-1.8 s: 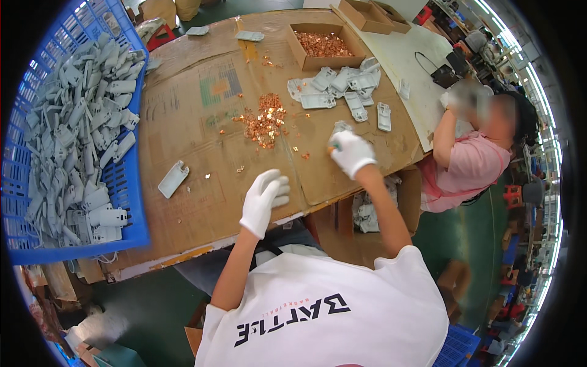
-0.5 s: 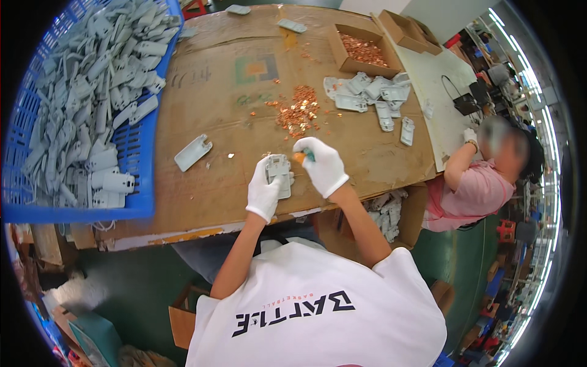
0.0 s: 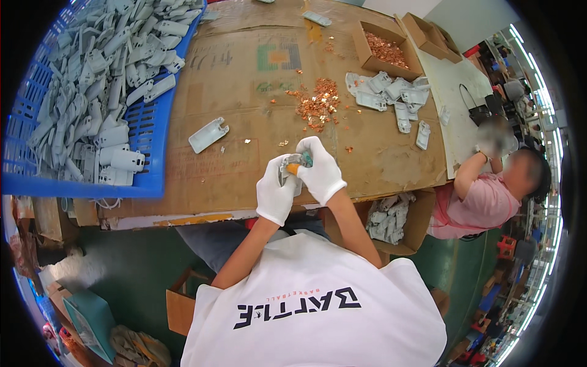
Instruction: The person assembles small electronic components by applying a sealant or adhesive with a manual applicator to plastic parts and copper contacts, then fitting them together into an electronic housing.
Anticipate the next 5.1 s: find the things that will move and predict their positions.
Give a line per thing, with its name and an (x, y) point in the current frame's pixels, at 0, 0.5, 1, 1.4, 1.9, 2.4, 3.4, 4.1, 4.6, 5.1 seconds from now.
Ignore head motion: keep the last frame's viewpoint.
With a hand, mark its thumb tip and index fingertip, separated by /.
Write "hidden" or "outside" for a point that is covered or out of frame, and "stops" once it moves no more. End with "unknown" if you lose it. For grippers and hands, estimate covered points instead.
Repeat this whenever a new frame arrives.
teal applicator tool with orange end: (300, 163) (297, 202) (320, 278) (326, 286) (326, 284) (329, 287) hidden (313, 156) (308, 152) (364, 112)
grey plastic housing: (291, 172) (286, 214) (292, 251) (297, 256) (298, 259) (303, 259) (330, 171) (435, 105) stops
left hand: (292, 175)/(287, 157) (285, 208)/(283, 191) (292, 243)/(299, 231) (298, 253)/(306, 241) (298, 259)/(307, 247) (300, 261)/(312, 249) (315, 181)/(308, 160) (298, 198)/(281, 159) (275, 180)/(259, 148) (167, 93)/(166, 89)
right hand: (297, 166)/(303, 151) (297, 205)/(287, 186) (331, 305)/(328, 291) (314, 310)/(322, 295) (339, 317)/(328, 302) (325, 307)/(331, 297) (334, 193)/(340, 193) (311, 156)/(305, 148) (299, 162)/(293, 157) (361, 117)/(361, 112)

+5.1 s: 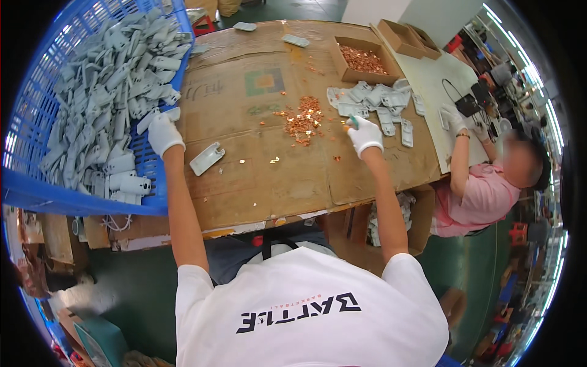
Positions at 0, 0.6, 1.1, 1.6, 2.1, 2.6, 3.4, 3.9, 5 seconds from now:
teal applicator tool with orange end: (351, 124) (328, 125) (334, 122) (293, 182) (300, 205) (333, 281) (340, 289) (332, 278) (332, 135)
grey plastic housing: (169, 116) (216, 132) (248, 138) (282, 187) (296, 221) (306, 248) (315, 276) (303, 256) (436, 128)
left hand: (169, 122)/(168, 119) (208, 129)/(191, 126) (248, 138)/(243, 122) (284, 184)/(281, 168) (294, 222)/(290, 207) (297, 242)/(304, 234) (302, 266)/(312, 259) (294, 249)/(303, 240) (279, 202)/(283, 191)
right hand: (349, 129)/(349, 124) (334, 130)/(331, 128) (337, 129)/(334, 126) (293, 185)/(290, 177) (299, 212)/(301, 196) (319, 296)/(327, 287) (341, 319)/(338, 304) (331, 308)/(328, 295) (331, 136)/(333, 129)

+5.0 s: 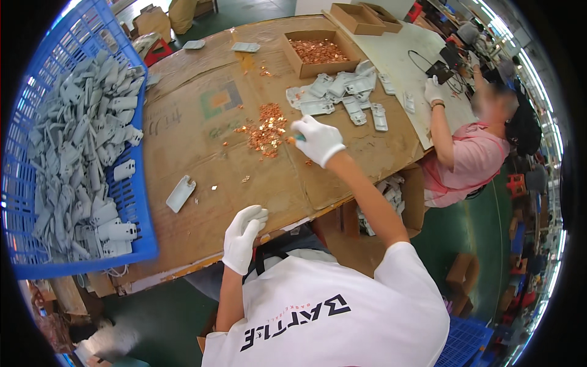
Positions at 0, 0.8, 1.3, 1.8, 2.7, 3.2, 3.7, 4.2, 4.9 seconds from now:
teal applicator tool with orange end: (297, 139) (292, 111) (287, 134) (263, 203) (275, 202) (282, 216) (331, 306) stops
grey plastic housing: (181, 194) (187, 199) (227, 203) (184, 187) stops
grey plastic housing: (124, 170) (124, 170) (124, 170) (124, 170) (246, 202) (266, 231) (287, 277) (292, 282) (295, 279)
left hand: (256, 221)/(259, 208) (169, 195)/(193, 178) (224, 199)/(224, 187) (169, 170)/(158, 160) (259, 209)/(245, 185) (275, 233)/(265, 219) (287, 269)/(293, 256) (297, 280)/(305, 268) (299, 283)/(308, 267)
right hand: (297, 140)/(297, 132) (301, 110)/(296, 109) (285, 132)/(274, 123) (263, 203)/(252, 200) (270, 198)/(263, 190) (271, 224)/(275, 209) (340, 322)/(327, 310) (331, 334)/(316, 324) (330, 330)/(324, 322)

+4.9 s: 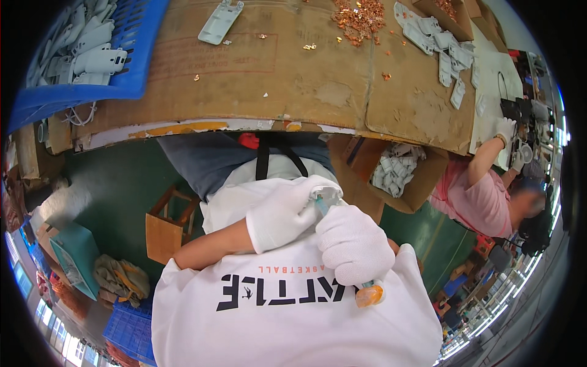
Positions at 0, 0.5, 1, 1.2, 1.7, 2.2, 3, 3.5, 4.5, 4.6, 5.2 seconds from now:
teal applicator tool with orange end: (348, 252) (395, 159) (399, 68) (396, 45) (380, 35) (385, 44) (391, 38) (386, 43) (300, 96) (298, 104) (328, 165)
grey plastic housing: (321, 200) (386, 109) (479, 91) (480, 96) stops
grey plastic housing: hidden hidden hidden hidden hidden outside outside (307, 125) (293, 105) (291, 117) (300, 153)
left hand: (312, 204)/(332, 189) (369, 103)/(372, 93) (251, 68)/(257, 54) (177, 16)/(172, 5) outside outside (204, 8)/outside (299, 124)/(302, 84) (286, 113)/(285, 94) (284, 122)/(283, 104) (293, 146)/(297, 138)
right hand: (340, 285)/(334, 271) (353, 145)/(354, 134) (464, 91)/(465, 83) (399, 46)/(397, 37) (381, 43)/(383, 40) (387, 50)/(391, 45) (386, 49)/(390, 48) (389, 50)/(388, 46) (289, 103)/(305, 93) (287, 111)/(302, 98) (311, 166)/(321, 159)

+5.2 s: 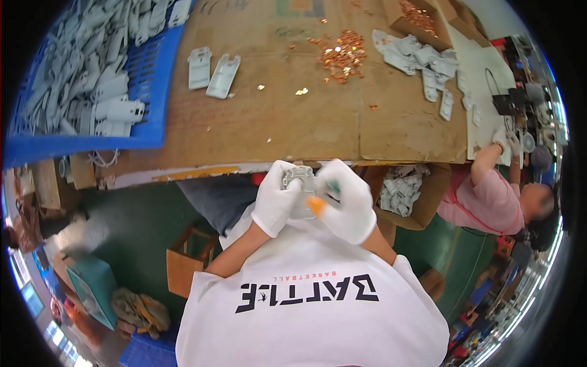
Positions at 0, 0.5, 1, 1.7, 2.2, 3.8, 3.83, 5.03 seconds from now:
teal applicator tool with orange end: (326, 197) (342, 269) (346, 274) (329, 237) (413, 104) (362, 34) (370, 36) (303, 163)
grey plastic housing: (299, 190) (308, 231) (312, 238) (287, 182) (426, 83) (476, 103) stops
grey plastic housing: (199, 68) (199, 68) (199, 68) (199, 68) (199, 68) (176, 78) (185, 77) (289, 170)
left hand: (296, 183)/(298, 176) (306, 227)/(317, 212) (306, 235)/(321, 222) (288, 173)/(298, 156) (354, 106)/(344, 79) (186, 74)/(176, 63) (198, 74)/(187, 61) (294, 180)/(294, 159)
right hand: (311, 199)/(319, 193) (345, 312)/(336, 291) (348, 314)/(332, 295) (309, 263)/(317, 244) (422, 105)/(423, 95) (367, 45)/(372, 42) (370, 46)/(374, 43) (298, 174)/(295, 157)

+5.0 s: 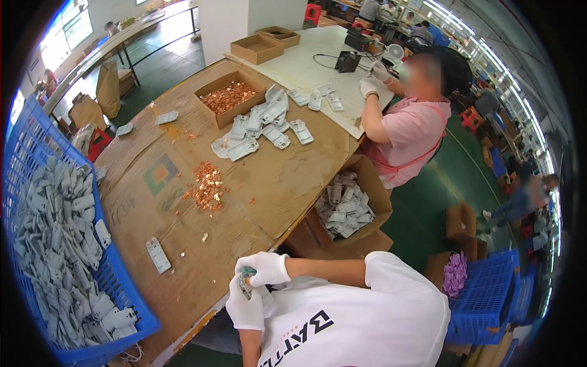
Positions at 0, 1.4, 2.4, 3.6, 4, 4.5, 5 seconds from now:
teal applicator tool with orange end: (248, 273) (253, 319) (319, 323) (308, 325) (271, 301) (267, 165) (255, 155)
grey plastic housing: (245, 284) hidden (261, 318) (265, 315) (223, 285) (269, 143) (306, 95)
left hand: (251, 288)/(240, 276) (271, 296)/(275, 286) (271, 315)/(273, 294) (276, 316)/(274, 299) (227, 283)/(222, 264) (235, 227)/(222, 209) (201, 311)/(196, 301)
right hand: (250, 283)/(240, 274) (250, 323)/(256, 321) (348, 347)/(325, 332) (339, 345)/(319, 329) (270, 322)/(259, 308) (270, 164)/(271, 159) (255, 151)/(254, 145)

